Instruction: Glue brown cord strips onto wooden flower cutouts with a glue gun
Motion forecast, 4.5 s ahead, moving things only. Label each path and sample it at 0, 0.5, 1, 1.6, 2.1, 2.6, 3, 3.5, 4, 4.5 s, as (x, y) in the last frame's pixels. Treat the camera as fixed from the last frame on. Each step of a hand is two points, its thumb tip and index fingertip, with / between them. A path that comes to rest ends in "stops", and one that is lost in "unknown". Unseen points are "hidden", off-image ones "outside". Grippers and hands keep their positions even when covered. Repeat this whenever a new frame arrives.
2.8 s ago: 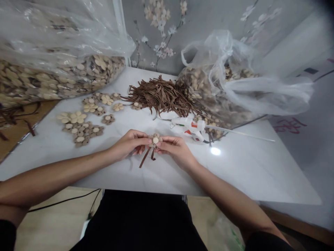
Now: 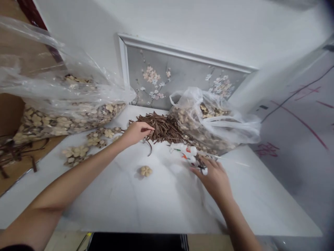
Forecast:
brown cord strips: (150, 131) (155, 133) (160, 131) (159, 130) (161, 131) (162, 132) (159, 134) stops
left hand: (152, 130)/(154, 130) (158, 129)/(157, 129) (156, 128)/(156, 133) (162, 139)/(162, 140) (164, 139)/(162, 145) (163, 138)/(159, 145) (162, 137)/(156, 144) (162, 137)/(159, 139) (162, 138)/(162, 142) (161, 137)/(160, 141)
right hand: (192, 168)/(199, 160) (155, 130)/(152, 134) (161, 125)/(156, 127) (161, 126)/(157, 125) (164, 122)/(159, 123) (164, 124)/(165, 121) (161, 126)/(162, 121) (163, 126)/(165, 118) (163, 126)/(168, 116) (161, 127)/(174, 114)

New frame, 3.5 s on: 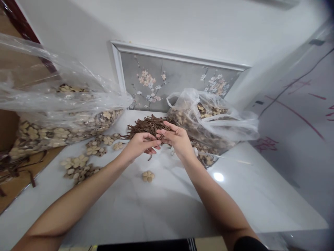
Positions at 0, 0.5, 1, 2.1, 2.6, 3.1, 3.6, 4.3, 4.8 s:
brown cord strips: (160, 139) (160, 139) (159, 139) (161, 131) (159, 137) (164, 133) (160, 137) (157, 150) (161, 138)
left hand: (162, 141)/(158, 142) (162, 142)/(162, 146) (161, 141)/(160, 145) (157, 138)/(156, 140) (158, 141)/(157, 145) (158, 140)/(157, 144) (157, 137)/(158, 132) (160, 145)/(158, 148) (153, 143)/(152, 141)
right hand: (161, 130)/(164, 121) (162, 130)/(166, 119) (160, 131)/(172, 117) (179, 117)/(185, 105) (162, 130)/(162, 120) (173, 124)/(171, 126) (165, 131)/(165, 136) (160, 138)/(161, 144) (168, 131)/(171, 138)

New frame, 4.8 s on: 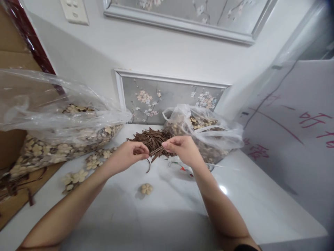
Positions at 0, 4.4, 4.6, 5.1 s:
brown cord strips: (157, 150) (162, 170) (159, 163) (163, 163)
left hand: (150, 154)/(149, 153) (167, 162)/(164, 149) (168, 157)/(166, 161) unknown
right hand: (163, 143)/(166, 149) (169, 156)/(169, 157) (165, 154)/(164, 158) (164, 152)/(166, 156)

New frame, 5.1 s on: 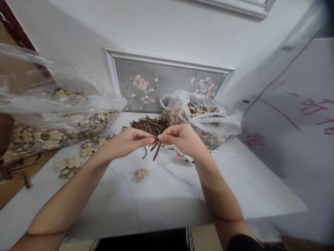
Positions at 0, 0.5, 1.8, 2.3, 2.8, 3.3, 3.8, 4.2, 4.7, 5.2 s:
pale wooden flower cutout: (142, 173) (142, 173) (140, 174) (142, 174) (139, 167) (143, 164) stops
brown cord strips: (157, 146) (156, 150) (131, 175) (134, 184) (133, 179) (137, 177) stops
white glue gun with orange trigger: (181, 153) (181, 153) (181, 153) (181, 153) (181, 153) (184, 156) (175, 164) stops
right hand: (159, 135)/(161, 140) (157, 140)/(160, 145) (142, 174)/(146, 172) (145, 175)/(144, 177) (177, 165)/(187, 169) (176, 163)/(186, 174) (172, 173)/(179, 177) (172, 173)/(180, 178) stops

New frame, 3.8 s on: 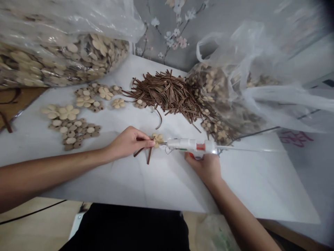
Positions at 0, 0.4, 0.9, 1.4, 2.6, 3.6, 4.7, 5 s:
right hand: (187, 153)/(194, 159) (188, 154)/(196, 161) (188, 154)/(198, 164) (188, 154)/(200, 164) (190, 153)/(201, 164) (189, 155)/(198, 164) (190, 156)/(201, 166) (190, 156)/(201, 165)

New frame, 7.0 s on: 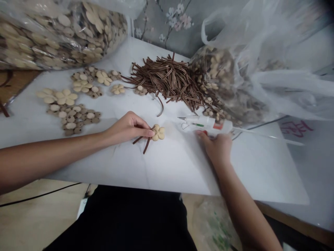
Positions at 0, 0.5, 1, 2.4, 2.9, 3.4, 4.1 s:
brown cord strips: (145, 142) (144, 144) (144, 144) (146, 152) stops
left hand: (155, 134)/(154, 136) (155, 136)/(155, 138) (155, 137)/(154, 139) (155, 146)/(148, 151) stops
right hand: (198, 131)/(208, 142) (195, 133)/(207, 132) (199, 133)/(211, 127) (161, 131)/(162, 121) (160, 133)/(160, 122) (158, 135)/(160, 121) (157, 138)/(160, 121)

